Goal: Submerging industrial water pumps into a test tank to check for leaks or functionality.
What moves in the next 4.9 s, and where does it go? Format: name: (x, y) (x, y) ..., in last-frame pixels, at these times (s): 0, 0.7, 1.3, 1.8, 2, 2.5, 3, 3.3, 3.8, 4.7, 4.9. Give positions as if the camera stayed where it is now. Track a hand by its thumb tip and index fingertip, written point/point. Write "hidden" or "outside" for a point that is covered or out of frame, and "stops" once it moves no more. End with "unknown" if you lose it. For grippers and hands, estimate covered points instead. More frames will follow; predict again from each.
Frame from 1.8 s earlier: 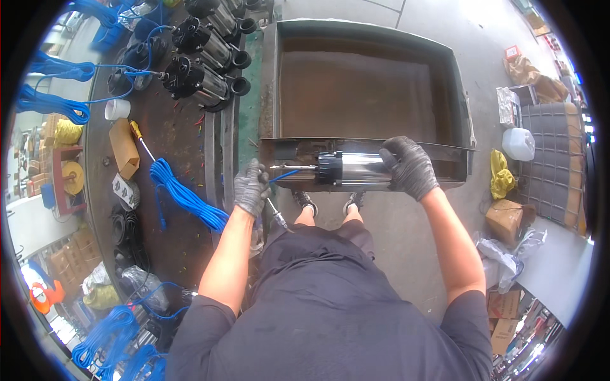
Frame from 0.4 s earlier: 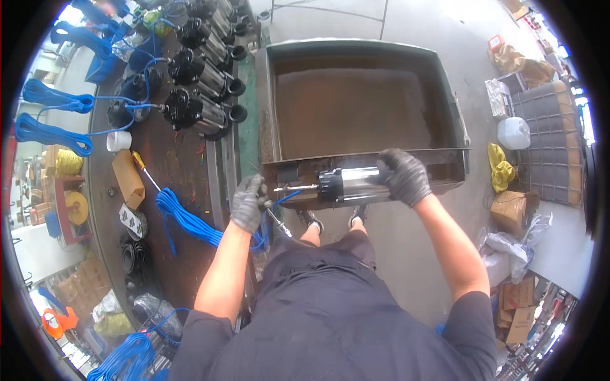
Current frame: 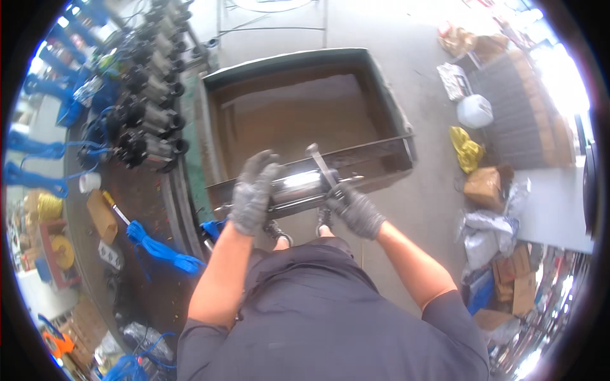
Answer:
steel and black submersible pump: (294, 189) (294, 189) (292, 192) (314, 152) (318, 129) (304, 131) (296, 133) stops
coiled blue power cable: (162, 250) (162, 250) (162, 250) (155, 248) (156, 236) (170, 199) stops
metal air chuck on hose: (325, 171) (409, 162) (412, 150) stops
left hand: (271, 168)/(270, 156) (211, 234)/(206, 231) (231, 229)/(219, 223) (190, 229)/(190, 241) (200, 181)/(200, 191) (243, 156)/(240, 167) (241, 160)/(238, 170) (239, 160)/(235, 170) (235, 160)/(231, 171) stops
right hand: (330, 202)/(335, 194) (406, 171)/(412, 173) (325, 186)/(327, 170) (354, 133)/(351, 135) (350, 116)/(352, 115) (328, 119)/(327, 113) (319, 127)/(317, 118) (368, 126)/(372, 127) stops

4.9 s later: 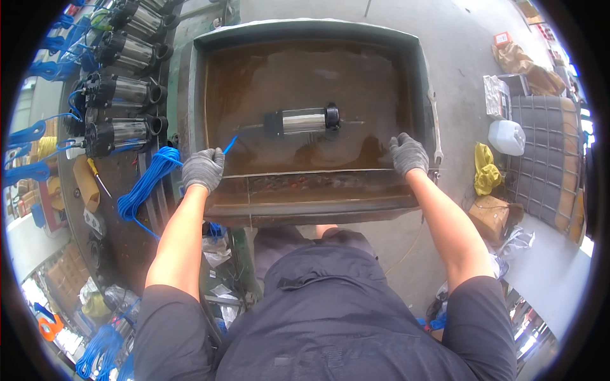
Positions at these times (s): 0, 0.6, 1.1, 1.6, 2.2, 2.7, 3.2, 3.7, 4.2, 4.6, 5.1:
coiled blue power cable: (149, 183) (148, 183) (149, 182) (148, 182) (148, 182) (149, 182) (149, 182) (149, 182) (149, 182) (149, 181) (160, 167)
left hand: (218, 149)/(213, 159) (218, 149)/(214, 158) (218, 149)/(214, 158) (218, 149)/(213, 157) (218, 149)/(213, 158) (218, 149)/(213, 158) (218, 149)/(213, 158) (218, 149)/(213, 157) (218, 149)/(214, 158) (219, 149)/(214, 157) (227, 140)/(222, 132)

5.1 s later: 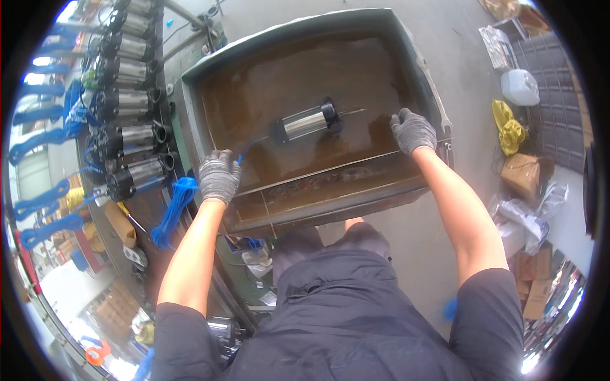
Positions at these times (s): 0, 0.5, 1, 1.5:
steel and black submersible pump: (303, 124) (321, 119) (306, 123) (295, 132)
left hand: (234, 160)/(229, 154) (333, 109)/(321, 122) (312, 122)/(303, 127) (305, 138)/(293, 138)

